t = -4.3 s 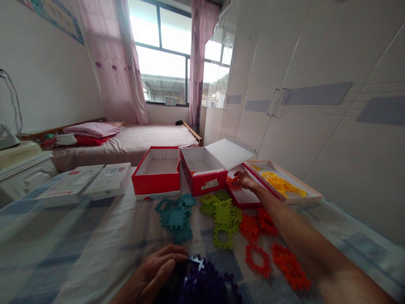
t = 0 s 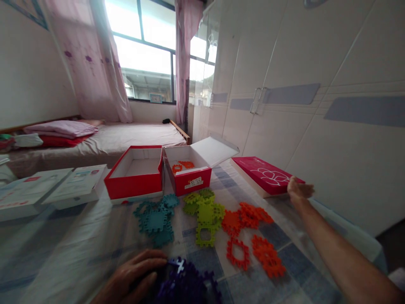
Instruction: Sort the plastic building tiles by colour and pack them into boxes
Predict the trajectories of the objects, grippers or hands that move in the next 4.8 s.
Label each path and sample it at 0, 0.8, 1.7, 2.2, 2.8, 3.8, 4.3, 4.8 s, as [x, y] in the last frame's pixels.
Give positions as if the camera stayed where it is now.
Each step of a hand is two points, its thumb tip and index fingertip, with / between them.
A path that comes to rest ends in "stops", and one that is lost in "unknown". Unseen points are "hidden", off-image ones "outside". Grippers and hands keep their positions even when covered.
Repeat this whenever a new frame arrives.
red box with hinged lid: [187, 170] [208, 167] [223, 175] [223, 175] [222, 172] [229, 170] stops
bunch of orange tiles: [255, 215] [255, 215] [255, 215] [255, 215] [255, 215] [247, 213] [255, 199] [243, 160]
right hand: [293, 176]/[303, 174] [227, 170]/[222, 168] unknown

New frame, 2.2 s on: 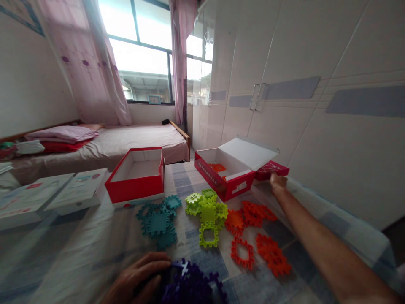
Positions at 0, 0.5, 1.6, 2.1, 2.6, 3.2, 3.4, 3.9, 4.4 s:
bunch of orange tiles: [258, 214] [258, 214] [251, 213] [259, 199] [244, 159] hidden hidden hidden hidden
bunch of orange tiles: [235, 222] [235, 222] [235, 222] [235, 222] [235, 222] [234, 222] [230, 217] [242, 201] hidden

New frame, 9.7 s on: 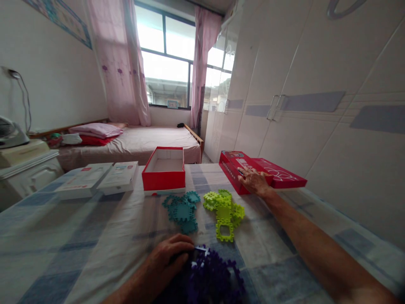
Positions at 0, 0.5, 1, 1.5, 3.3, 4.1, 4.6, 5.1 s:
deep red shoebox: [165, 169] [165, 169] [164, 168] [179, 144] [348, 236] [351, 237] stops
bunch of lime green tiles: [225, 207] [225, 207] [225, 207] [225, 207] [225, 207] [218, 201] [224, 199] [242, 189]
right hand: [240, 176]/[239, 168] [236, 175]/[238, 164] [172, 184]/[168, 171] [203, 161]/[201, 157] outside [209, 208]/[216, 191] [223, 201]/[222, 190] [239, 190]/[240, 181]

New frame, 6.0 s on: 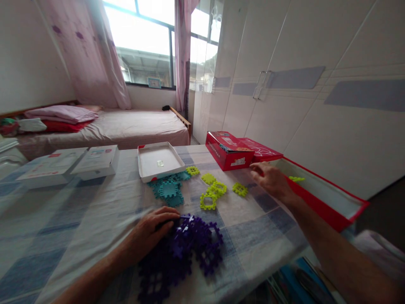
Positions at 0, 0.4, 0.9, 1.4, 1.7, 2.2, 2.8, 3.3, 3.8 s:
bunch of lime green tiles: [210, 199] [210, 199] [211, 191] [220, 183] [270, 161] hidden hidden hidden hidden
bunch of lime green tiles: [209, 179] [209, 179] [209, 179] [209, 179] [209, 179] [209, 179] [209, 179] [205, 187] [200, 177]
right hand: [254, 172]/[250, 166] [232, 187]/[231, 179] [205, 202]/[207, 180] [219, 187]/[213, 178] [265, 163]/[265, 153] [280, 178]/[282, 178] [239, 178]/[239, 174] [214, 187]/[217, 183] [204, 186]/[208, 176]

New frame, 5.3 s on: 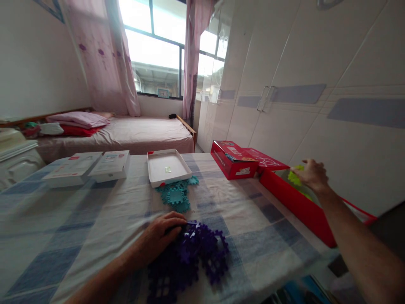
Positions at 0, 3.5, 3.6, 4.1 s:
left hand: [181, 228]/[189, 227] [181, 228]/[191, 226] [181, 228]/[190, 226] [169, 209]/[176, 205]
right hand: [294, 166]/[302, 160] [311, 210]/[311, 198] [268, 201]/[266, 189] [213, 198]/[211, 191]

